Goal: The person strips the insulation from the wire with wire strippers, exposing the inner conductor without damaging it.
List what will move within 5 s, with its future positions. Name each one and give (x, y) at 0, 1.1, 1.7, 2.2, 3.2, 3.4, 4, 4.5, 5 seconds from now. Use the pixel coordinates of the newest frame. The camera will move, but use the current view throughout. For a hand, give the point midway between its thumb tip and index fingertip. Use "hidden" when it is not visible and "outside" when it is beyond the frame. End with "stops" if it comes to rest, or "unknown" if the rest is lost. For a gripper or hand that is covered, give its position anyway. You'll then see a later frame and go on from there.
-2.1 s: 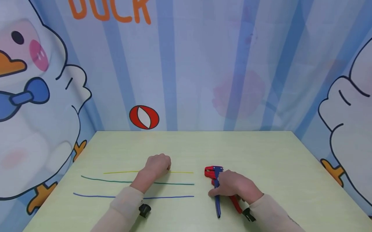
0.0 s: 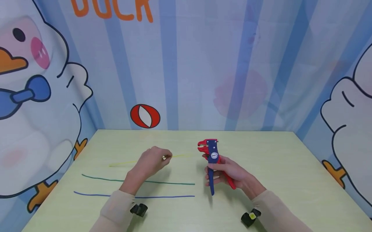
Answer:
yellow wire: (149, 160) (154, 155) (156, 153) (157, 153) (157, 152) (157, 153) (156, 155) (152, 168) (152, 168)
left hand: (172, 156) (180, 152) (181, 152) (181, 152) (182, 152) (182, 151) (179, 152) (177, 162) (174, 164)
right hand: (204, 157) (202, 169) (203, 169) (203, 169) (203, 169) (204, 168) (205, 168) (208, 164) (208, 163)

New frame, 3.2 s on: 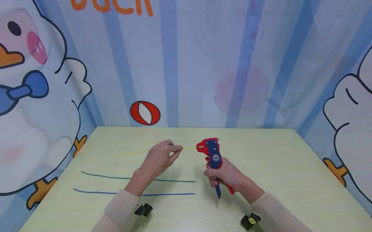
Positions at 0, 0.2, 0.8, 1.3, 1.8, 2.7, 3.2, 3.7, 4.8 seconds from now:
yellow wire: (157, 150) (157, 151) (156, 152) (152, 166) stops
left hand: (182, 149) (182, 149) (180, 150) (178, 159) (174, 162) (173, 165) (168, 172) (168, 173) (168, 169)
right hand: (204, 167) (205, 166) (206, 166) (209, 162) (209, 161) (209, 161) (208, 162) stops

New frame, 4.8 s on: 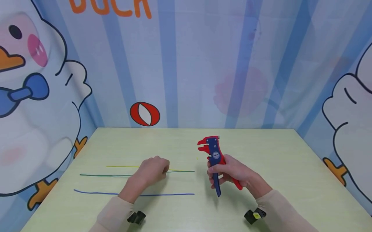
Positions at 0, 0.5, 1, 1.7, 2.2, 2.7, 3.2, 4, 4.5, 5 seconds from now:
red and blue wire stripper: (216, 159) (214, 161) (212, 163) (211, 166) (211, 167) (212, 166) (212, 166) (214, 163) (216, 160) (218, 158)
green wire: (137, 175) (136, 171) (137, 168) (141, 168) (142, 169) (142, 169) (141, 169) (140, 168) (141, 173) (140, 178)
left hand: (167, 169) (169, 161) (170, 157) (174, 159) (174, 160) (174, 161) (174, 160) (173, 159) (173, 166) (173, 172)
right hand: (206, 164) (205, 166) (203, 168) (201, 172) (201, 172) (202, 173) (202, 173) (205, 171) (207, 167) (208, 165)

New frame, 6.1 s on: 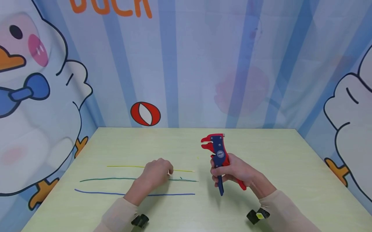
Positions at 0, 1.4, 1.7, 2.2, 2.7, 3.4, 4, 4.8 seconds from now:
red and blue wire stripper: (220, 158) hidden (219, 159) (218, 161) (215, 164) (213, 168) stops
blue wire: (134, 195) (134, 195) (132, 192) (131, 190) (135, 184) (140, 173) stops
left hand: (172, 171) (171, 187) (171, 185) (174, 179) (178, 168) (179, 161) stops

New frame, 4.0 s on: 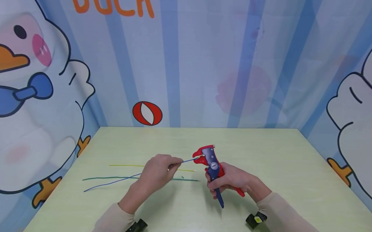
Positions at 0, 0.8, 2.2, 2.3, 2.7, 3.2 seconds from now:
blue wire: (144, 173) (144, 172) (138, 177) (136, 180) (136, 188) (137, 189)
left hand: (183, 162) (183, 161) (179, 164) (179, 167) (179, 177) (182, 182)
right hand: (206, 178) (206, 177) (210, 171) (210, 169) (212, 163) (214, 167)

